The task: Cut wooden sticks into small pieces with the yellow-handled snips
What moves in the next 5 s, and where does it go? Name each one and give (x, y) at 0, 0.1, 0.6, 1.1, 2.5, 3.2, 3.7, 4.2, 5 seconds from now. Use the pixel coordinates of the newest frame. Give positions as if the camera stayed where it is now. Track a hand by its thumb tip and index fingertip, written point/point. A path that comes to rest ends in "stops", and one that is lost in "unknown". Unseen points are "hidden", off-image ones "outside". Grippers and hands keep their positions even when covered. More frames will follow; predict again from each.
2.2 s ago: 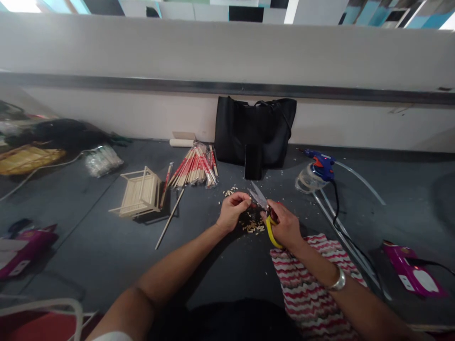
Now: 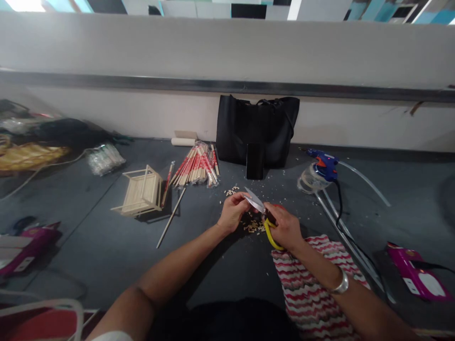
yellow-handled snips: (265, 213) (265, 213) (268, 211) (266, 212) (267, 213) (273, 206) stops
small wooden stick piece: (250, 203) (250, 203) (250, 197) (248, 196) (249, 202) (245, 195) hidden hidden hidden
left hand: (255, 200)/(250, 201) (255, 199)/(250, 200) (252, 196)/(246, 197) (252, 197)/(245, 195) (256, 201)/(243, 202) (244, 195)/(243, 193) (235, 207)/(242, 208) (254, 224)/(258, 226) (246, 224)/(255, 223)
right hand: (267, 218)/(260, 204) (268, 218)/(260, 204) (270, 215)/(264, 202) (269, 218)/(262, 203) (270, 219)/(261, 203) (273, 210)/(269, 199) stops

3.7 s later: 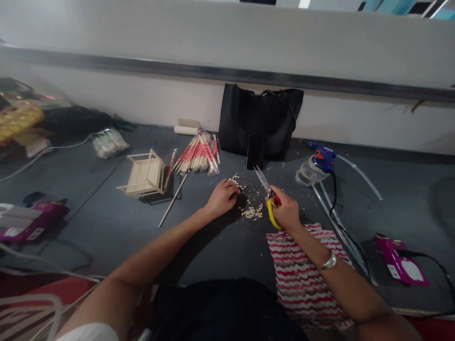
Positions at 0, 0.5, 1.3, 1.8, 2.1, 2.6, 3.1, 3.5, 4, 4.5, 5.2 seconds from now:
small wooden stick piece: hidden hidden hidden hidden hidden (259, 201) (253, 189) (253, 189) (253, 187) (252, 185) (253, 183)
left hand: (234, 195)/(241, 197) (252, 211)/(255, 214) (244, 211)/(252, 211) (257, 211)/(254, 212) (257, 211)/(255, 212) (257, 203)/(258, 204) (257, 191)/(252, 188) (255, 191)/(253, 189) (256, 188)/(251, 189) (256, 185)/(249, 187) (256, 184)/(249, 185)
right hand: (268, 198)/(265, 188) (267, 199)/(265, 188) (268, 199)/(266, 188) (268, 199)/(265, 188) (267, 199)/(265, 188) (267, 199)/(265, 188) (265, 207)/(260, 190) (266, 208)/(259, 191) (266, 207)/(259, 192) (266, 203)/(261, 191) (266, 201)/(263, 190)

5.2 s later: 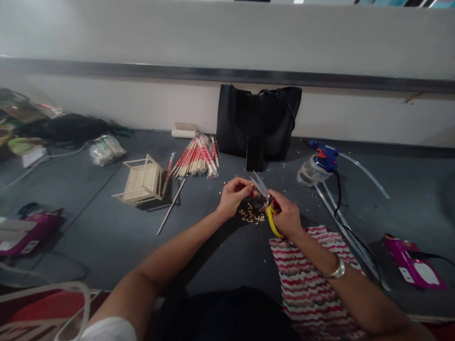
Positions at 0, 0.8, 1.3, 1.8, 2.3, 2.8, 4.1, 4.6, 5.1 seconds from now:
small wooden stick piece: (254, 186) (252, 185) (251, 187) (252, 189) (253, 189) (252, 189) (245, 180) hidden hidden
left hand: (257, 186)/(250, 188) (254, 185)/(246, 184) (256, 188)/(246, 180) (257, 190)/(248, 182) (257, 190)/(245, 181) (257, 191)/(244, 182) (245, 181)/(242, 180) (239, 187)/(243, 188) (252, 197)/(256, 197)

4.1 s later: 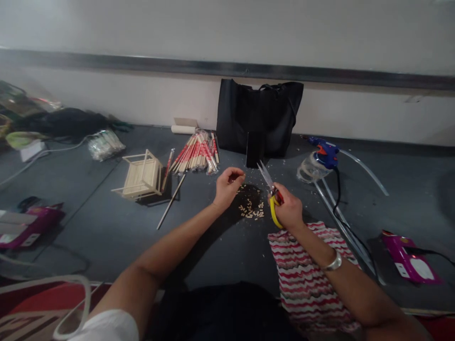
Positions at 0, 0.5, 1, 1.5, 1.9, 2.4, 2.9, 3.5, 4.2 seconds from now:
small wooden stick piece: hidden hidden hidden hidden (262, 198) (252, 180) (254, 183) (256, 185) (253, 183)
left hand: (245, 178)/(242, 176) (238, 183)/(243, 184) (251, 193)/(256, 194) (258, 206)/(256, 209) (260, 199)/(260, 200) (256, 180)/(251, 179) (260, 183)/(254, 183) (260, 184)/(253, 183) (258, 180)/(254, 180)

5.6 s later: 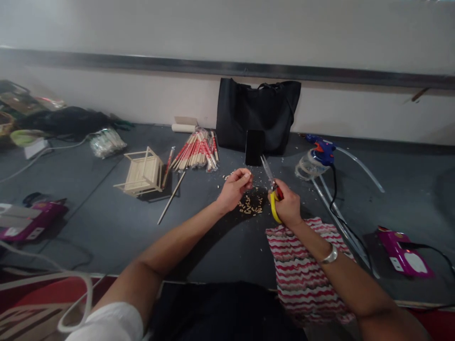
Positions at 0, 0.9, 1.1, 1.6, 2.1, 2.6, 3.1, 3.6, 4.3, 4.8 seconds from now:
left hand: (253, 173)/(248, 176) (247, 190)/(250, 193) (248, 191)/(251, 194) (243, 197)/(246, 201) (246, 197)/(246, 201) (244, 196)/(245, 200) (246, 200)/(248, 203) (245, 203)/(248, 207) (246, 209)/(244, 210) (252, 185)/(249, 186)

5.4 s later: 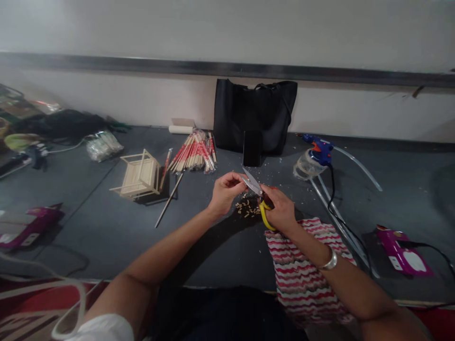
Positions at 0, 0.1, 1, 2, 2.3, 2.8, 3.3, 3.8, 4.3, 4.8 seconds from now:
left hand: (249, 184)/(242, 184) (250, 185)/(244, 185) (248, 182)/(241, 179) (245, 186)/(236, 169) (246, 183)/(235, 168) (246, 184)/(237, 168) (245, 186)/(237, 168) (248, 181)/(242, 177) stops

